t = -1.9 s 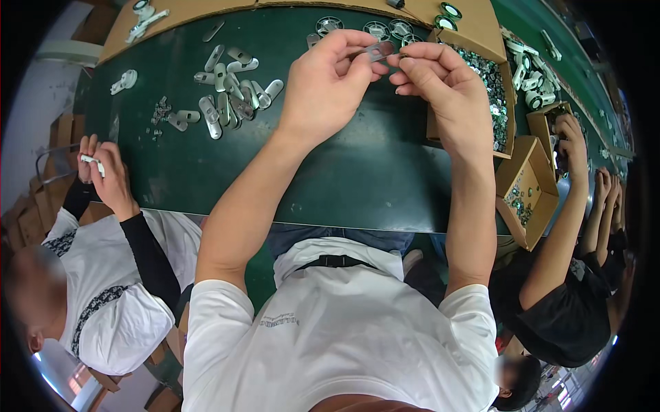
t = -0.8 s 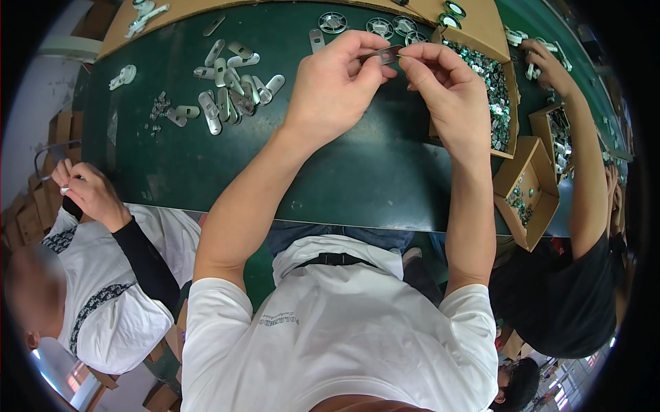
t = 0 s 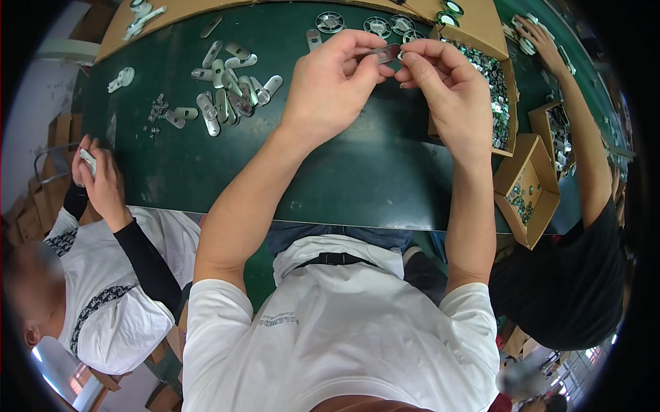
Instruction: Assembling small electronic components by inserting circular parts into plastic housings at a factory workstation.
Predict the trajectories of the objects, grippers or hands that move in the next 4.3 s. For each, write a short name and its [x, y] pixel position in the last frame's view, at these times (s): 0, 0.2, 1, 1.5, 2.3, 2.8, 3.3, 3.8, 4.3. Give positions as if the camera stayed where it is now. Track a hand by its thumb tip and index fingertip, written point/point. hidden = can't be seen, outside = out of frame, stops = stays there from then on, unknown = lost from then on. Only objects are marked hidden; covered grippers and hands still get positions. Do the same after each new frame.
gray oval cover plate: [384, 54] [384, 55] [382, 57] [382, 58] [389, 66] [360, 44] [328, 25] [329, 29] [355, 55]
small round button: [401, 55] [400, 57] [392, 58] [387, 58] hidden hidden hidden hidden hidden
pale green mini fan housing: hidden hidden hidden hidden hidden outside [366, 89] [365, 89] [398, 61]
left hand: [376, 56]/[382, 46] [377, 59]/[384, 47] [383, 60]/[389, 53] [383, 58]/[387, 51] [386, 65]/[388, 62] [385, 81]/[387, 72] [324, 26]/[325, 21] [325, 30]/[327, 27] [350, 33]/[368, 46]
right hand: [413, 55]/[402, 47] [409, 59]/[401, 51] [402, 59]/[405, 51] [397, 64]/[397, 54] [394, 38]/[396, 30] outside [351, 93]/[368, 82] [386, 98]/[391, 68] [419, 76]/[420, 33]

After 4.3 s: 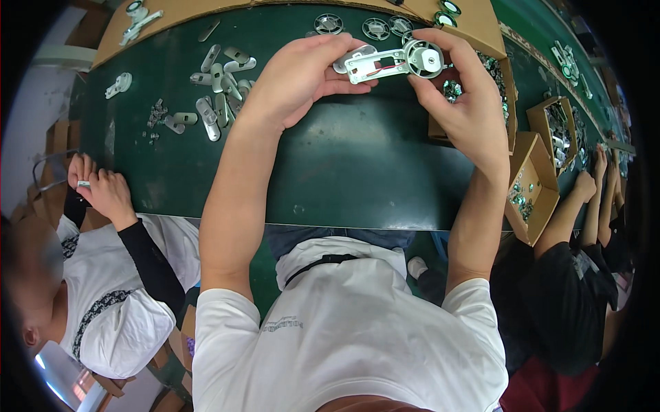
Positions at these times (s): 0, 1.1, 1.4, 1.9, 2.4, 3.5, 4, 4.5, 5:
pale green mini fan housing: [397, 63] [383, 72] [383, 72] [393, 53] [396, 48] [480, 23] outside outside hidden
left hand: [348, 35]/[367, 48] [370, 55]/[379, 69] [370, 55]/[380, 67] [356, 40]/[361, 50] [354, 45]/[352, 38] [345, 35]/[343, 30] [362, 46]/[360, 44] [362, 59]/[359, 55] [264, 38]/[262, 38]
right hand: [418, 78]/[419, 35] [401, 82]/[396, 44] [400, 83]/[396, 45] [412, 70]/[418, 32] [409, 61]/[422, 41] [504, 19]/[497, 22] outside outside [458, 68]/[460, 66]

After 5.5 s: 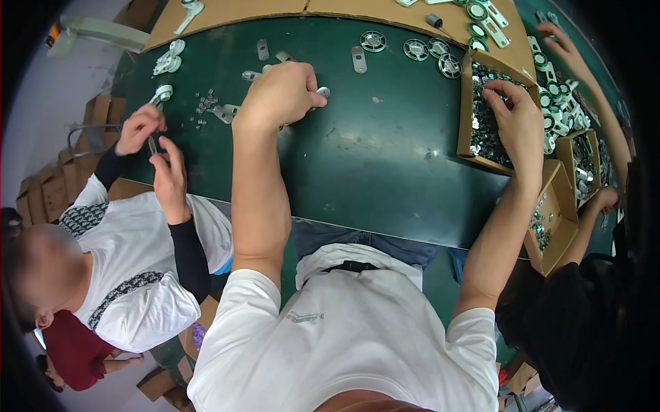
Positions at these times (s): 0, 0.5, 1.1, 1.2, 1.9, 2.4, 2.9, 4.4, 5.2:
gray oval cover plate: hidden [357, 57] [408, 76] [410, 77] [415, 82] [424, 92] [416, 86] [359, 41] [383, 62]
small round button: hidden hidden [444, 78] [443, 79] [435, 82] [431, 94] [421, 88] hidden hidden
pale green mini fan housing: hidden hidden hidden hidden hidden hidden hidden [394, 28] [457, 44]
left hand: [320, 101]/[306, 94] [361, 62]/[344, 55] [411, 79]/[412, 68] [414, 79]/[414, 68] [414, 81]/[417, 73] [420, 94]/[426, 89] [418, 89]/[424, 84] [351, 49]/[350, 41] [385, 62]/[391, 57]
right hand: [490, 89]/[492, 85] [490, 79]/[485, 69] [452, 85]/[442, 70] [451, 85]/[441, 71] [441, 88]/[437, 78] [433, 102]/[442, 82] [427, 92]/[428, 84] outside [479, 56]/[473, 42]

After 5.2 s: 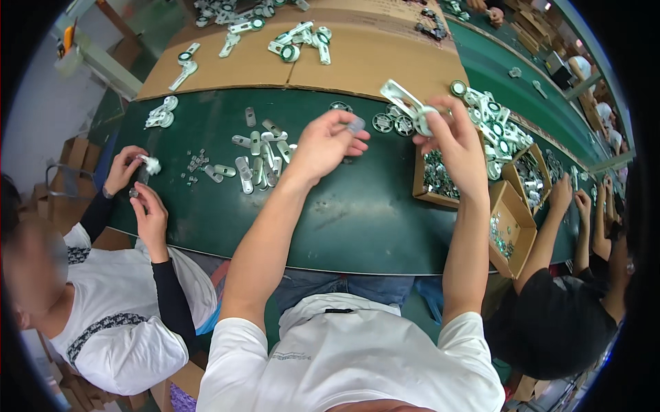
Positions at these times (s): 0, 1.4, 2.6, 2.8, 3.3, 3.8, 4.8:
pale green mini fan housing: [410, 107] [385, 159] [379, 156] [382, 152] stops
left hand: [355, 128]/[359, 123] [372, 147]/[382, 154] [370, 146]/[377, 152] [372, 142]/[378, 150] stops
right hand: [427, 114]/[423, 103] [397, 152]/[398, 137] [393, 148]/[396, 132] [393, 147]/[398, 133] [394, 143]/[397, 130] stops

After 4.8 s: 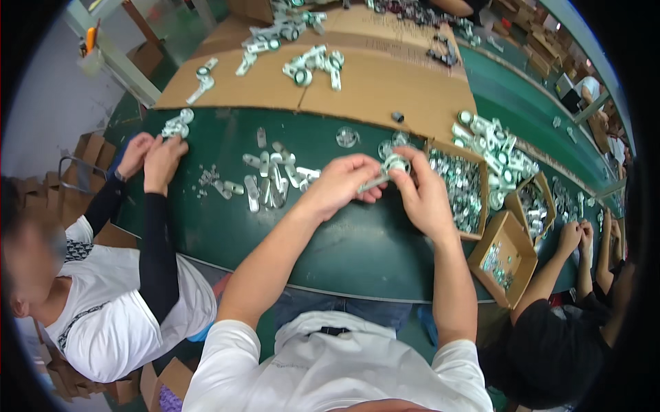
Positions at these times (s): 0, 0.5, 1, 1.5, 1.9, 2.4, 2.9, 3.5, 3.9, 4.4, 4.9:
pale green mini fan housing: [384, 174] [385, 169] [385, 170] [391, 172] [388, 165] [395, 153] [397, 149] [491, 92] hidden hidden hidden
left hand: [375, 166]/[381, 172] [376, 159]/[385, 167] [377, 159]/[385, 169] [382, 159]/[389, 169] [379, 154]/[387, 162] [374, 157]/[369, 148] [382, 158]/[367, 125] [352, 143]/[351, 129] [311, 133]/[308, 132] [319, 157]/[306, 157] [369, 157]/[371, 149]
right hand: [394, 172]/[396, 153] [397, 162]/[399, 148] [394, 164]/[398, 151] [403, 159]/[403, 151] [402, 159]/[401, 143] [407, 169]/[414, 150] [408, 165]/[417, 140] [505, 87]/[499, 94] [462, 158]/[464, 153] [440, 177]/[443, 173] [454, 160]/[453, 153]

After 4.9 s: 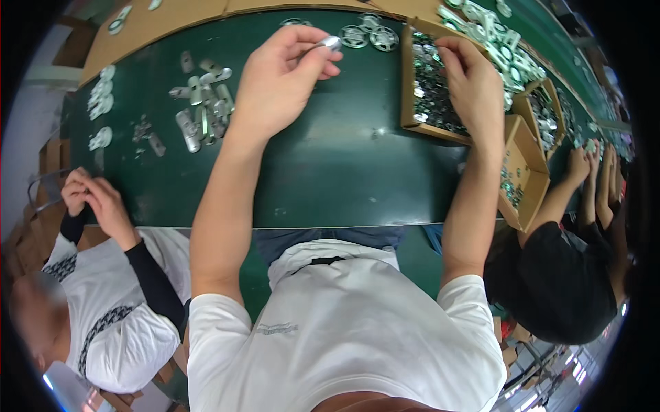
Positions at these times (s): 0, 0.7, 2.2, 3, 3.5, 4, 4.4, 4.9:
gray oval cover plate: [323, 45] [340, 54] [359, 56] [359, 49] [338, 45] [298, 31] [287, 31] [277, 31]
small round button: hidden [416, 49] [364, 58] hidden hidden hidden hidden hidden
pale green mini fan housing: hidden hidden hidden hidden hidden [377, 95] [357, 89] [349, 60]
left hand: [324, 49]/[326, 40] [340, 55]/[343, 45] [348, 53]/[360, 44] [348, 48]/[360, 43] [330, 56]/[335, 51] [291, 33]/[299, 26] [280, 33]/[289, 27] [277, 32]/[282, 24]
right hand: [444, 49]/[441, 42] [429, 46]/[404, 37] [372, 63]/[370, 53] [362, 47]/[368, 27] outside [380, 60]/[365, 47] [353, 122]/[377, 89] [360, 86]/[366, 56]

